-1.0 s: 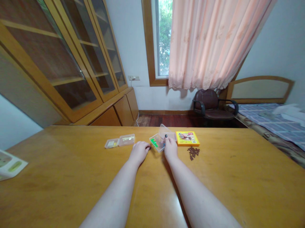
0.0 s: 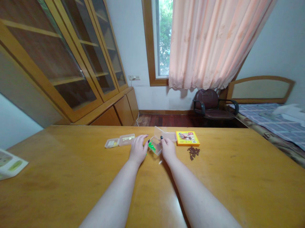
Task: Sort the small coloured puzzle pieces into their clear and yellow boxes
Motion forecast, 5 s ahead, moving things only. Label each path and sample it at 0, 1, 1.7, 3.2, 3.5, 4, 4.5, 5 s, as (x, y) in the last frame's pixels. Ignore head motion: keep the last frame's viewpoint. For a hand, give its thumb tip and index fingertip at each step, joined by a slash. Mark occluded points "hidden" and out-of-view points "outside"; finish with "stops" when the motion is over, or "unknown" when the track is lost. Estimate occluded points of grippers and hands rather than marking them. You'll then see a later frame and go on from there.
left hand: (146, 141)/(147, 136) (145, 148)/(145, 147) (144, 140)/(144, 140) (145, 148)/(143, 150) stops

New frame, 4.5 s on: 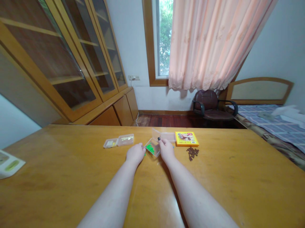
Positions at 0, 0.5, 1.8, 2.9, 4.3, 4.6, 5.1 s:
left hand: (145, 147)/(143, 150) (145, 147)/(142, 151) (141, 139)/(142, 143) (146, 148)/(144, 150) (144, 147)/(143, 150) stops

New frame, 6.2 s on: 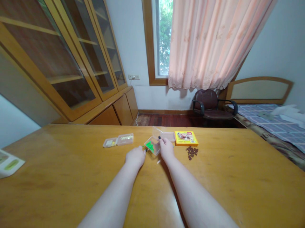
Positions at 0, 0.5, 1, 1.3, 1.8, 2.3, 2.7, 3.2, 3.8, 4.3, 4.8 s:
left hand: (145, 151)/(141, 152) (144, 150)/(143, 152) (143, 147)/(142, 151) (138, 145)/(139, 149) (140, 142)/(141, 140) (152, 149)/(151, 141) (149, 151)/(149, 153) (147, 151)/(140, 152) (145, 149)/(142, 150) (142, 148)/(142, 149) (141, 141)/(142, 140)

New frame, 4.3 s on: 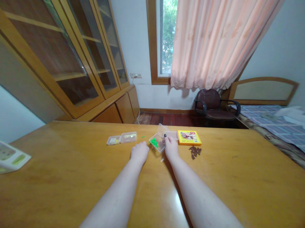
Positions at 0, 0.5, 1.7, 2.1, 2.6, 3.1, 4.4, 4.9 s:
left hand: (145, 146)/(144, 147) (144, 139)/(146, 138) (152, 145)/(154, 139) (151, 145)/(153, 144) (149, 145)/(150, 144) (149, 145)/(149, 144) (152, 140)/(152, 138) (146, 152)/(139, 151)

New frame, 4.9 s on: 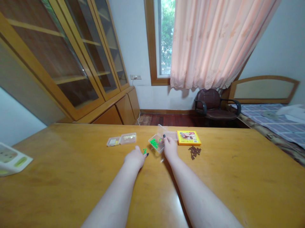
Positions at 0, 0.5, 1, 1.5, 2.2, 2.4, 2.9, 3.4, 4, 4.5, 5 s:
clear hinged plastic box with green pieces: (157, 142) (157, 142) (157, 142) (157, 142) (157, 143) (157, 143) (157, 143) (158, 141) (163, 138) stops
left hand: (146, 153)/(139, 152) (147, 146)/(145, 148) (142, 139)/(143, 141) (143, 142)/(140, 143) (148, 147)/(146, 149) (147, 146)/(146, 149) (146, 142)/(146, 145) (151, 147)/(148, 146) (153, 147)/(153, 141) (152, 147)/(153, 148) (148, 143)/(149, 143)
right hand: (165, 138)/(162, 141) (165, 137)/(162, 141) (165, 137)/(162, 141) (165, 137)/(162, 142) (164, 137)/(162, 142) (164, 138)/(162, 142) (164, 138)/(161, 142) (166, 136)/(162, 140) (171, 134)/(166, 137) stops

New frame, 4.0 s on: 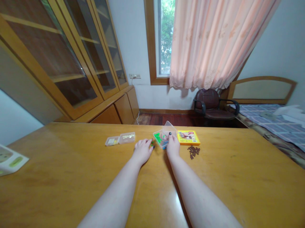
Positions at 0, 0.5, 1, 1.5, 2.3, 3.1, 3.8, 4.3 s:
left hand: (153, 146)/(152, 140) (151, 147)/(152, 147) (147, 143)/(148, 143) (147, 139)/(148, 137) (147, 145)/(146, 148) (147, 140)/(145, 135) (153, 148)/(152, 141) (141, 149)/(139, 154)

